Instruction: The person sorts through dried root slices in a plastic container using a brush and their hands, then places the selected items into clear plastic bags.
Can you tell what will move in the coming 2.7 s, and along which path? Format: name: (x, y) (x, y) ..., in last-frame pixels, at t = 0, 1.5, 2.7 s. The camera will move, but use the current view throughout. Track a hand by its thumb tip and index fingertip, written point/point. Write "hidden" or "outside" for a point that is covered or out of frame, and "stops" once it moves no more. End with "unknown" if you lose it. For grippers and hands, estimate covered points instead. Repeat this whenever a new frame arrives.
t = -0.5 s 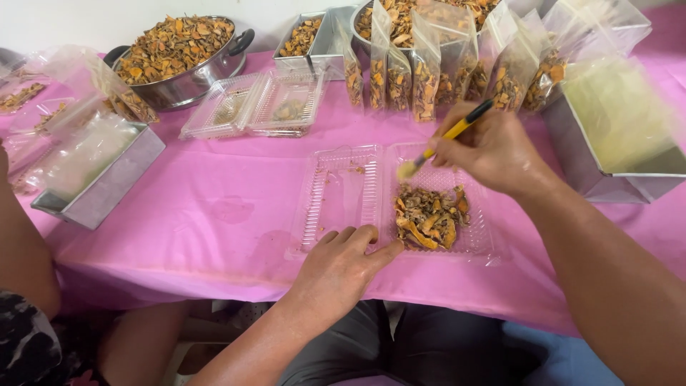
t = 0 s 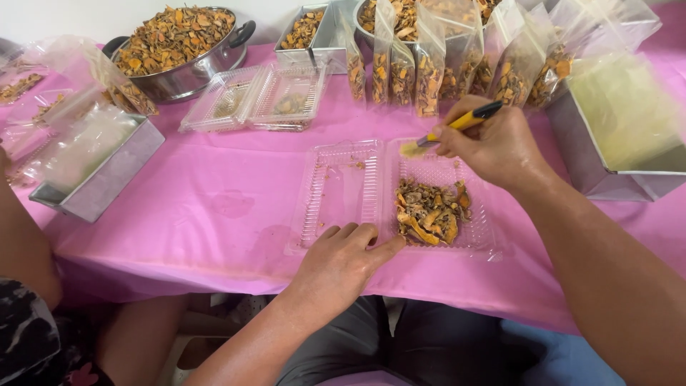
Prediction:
yellow and black brush: (452, 128) (472, 166) (483, 141)
small pile of dried root slices: (431, 212) (432, 223) (433, 230)
right hand: (431, 138)/(436, 140) (455, 175)/(465, 181) (462, 155)/(460, 154)

